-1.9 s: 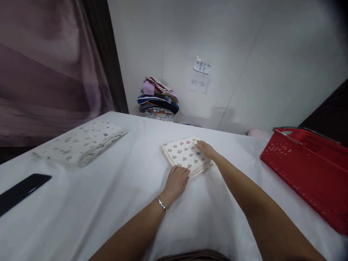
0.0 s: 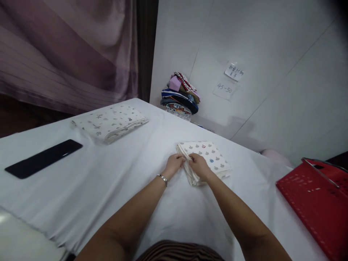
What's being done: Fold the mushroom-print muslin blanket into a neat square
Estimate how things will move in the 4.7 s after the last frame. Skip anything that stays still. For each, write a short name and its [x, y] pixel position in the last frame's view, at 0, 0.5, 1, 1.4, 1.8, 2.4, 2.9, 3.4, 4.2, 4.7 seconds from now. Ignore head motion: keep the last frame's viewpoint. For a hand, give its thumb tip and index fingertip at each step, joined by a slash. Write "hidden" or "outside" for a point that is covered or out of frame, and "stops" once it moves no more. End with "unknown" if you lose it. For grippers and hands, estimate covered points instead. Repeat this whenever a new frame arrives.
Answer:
left hand: [183, 158]/[185, 159] [183, 154]/[184, 157] [186, 150]/[185, 152] [183, 149]/[184, 152] [177, 144]/[177, 145] [178, 145]/[179, 147] [176, 145]/[177, 146] [179, 148]/[182, 149] [178, 146]/[181, 144] [186, 161]/[184, 163]
right hand: [191, 162]/[187, 159] [190, 163]/[186, 159] [188, 164]/[185, 162] [185, 168]/[184, 163] [186, 168]/[184, 164] [186, 167]/[184, 164] [186, 167]/[184, 160] [188, 167]/[185, 161] [189, 164]/[187, 164] [192, 162]/[189, 162]

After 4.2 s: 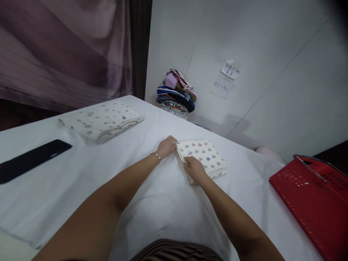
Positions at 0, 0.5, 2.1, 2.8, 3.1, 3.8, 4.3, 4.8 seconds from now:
left hand: [175, 145]/[177, 144] [183, 160]/[181, 162] [184, 159]/[182, 162] stops
right hand: [186, 163]/[184, 163] [189, 161]/[186, 161] [185, 161]/[183, 159] [185, 155]/[184, 159] [184, 157]/[183, 159] [210, 150]/[209, 150] [213, 153]/[215, 153] [184, 150]/[182, 143]

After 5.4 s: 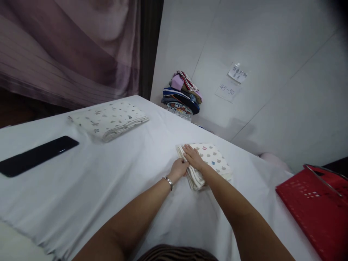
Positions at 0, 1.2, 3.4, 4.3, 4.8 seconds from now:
left hand: [189, 163]/[187, 165] [195, 174]/[190, 177] [189, 155]/[185, 156] [188, 151]/[184, 156] unknown
right hand: [184, 154]/[181, 148] [198, 183]/[196, 177] [198, 188]/[193, 183] stops

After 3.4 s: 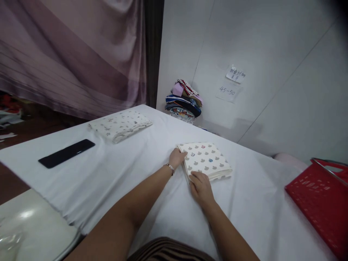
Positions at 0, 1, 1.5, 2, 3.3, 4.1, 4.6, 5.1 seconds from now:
right hand: [193, 182]/[188, 177] [194, 182]/[189, 176] [193, 181]/[189, 175] [192, 181]/[188, 175] [208, 158]/[211, 152] [228, 171]/[228, 164] [228, 169]/[227, 163] [228, 168]/[227, 163]

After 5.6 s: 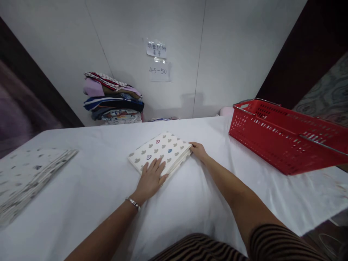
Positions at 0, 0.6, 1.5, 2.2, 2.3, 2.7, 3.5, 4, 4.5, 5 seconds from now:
left hand: [166, 174]/[166, 163] [165, 177]/[170, 167] [165, 177]/[170, 168] [165, 177]/[171, 168] [165, 177]/[171, 168] [164, 177]/[171, 168] [155, 155]/[152, 147] [156, 157]/[152, 149] [158, 160]/[156, 153] [162, 180]/[166, 174]
right hand: [190, 147]/[186, 144] [189, 147]/[186, 147] [191, 149]/[189, 148] [174, 157]/[176, 147] [176, 157]/[177, 148] [167, 149]/[169, 141] [156, 141]/[159, 134] [162, 140]/[165, 136] [173, 148]/[175, 141] [173, 147]/[175, 140]

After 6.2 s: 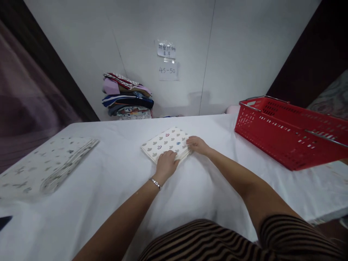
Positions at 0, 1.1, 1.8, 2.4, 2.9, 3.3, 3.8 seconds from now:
left hand: [178, 160]/[176, 157] [179, 158]/[177, 158] [176, 157]/[177, 155] [177, 159]/[179, 159] [178, 160]/[180, 160] [181, 162]/[183, 153] [180, 163]/[183, 154]

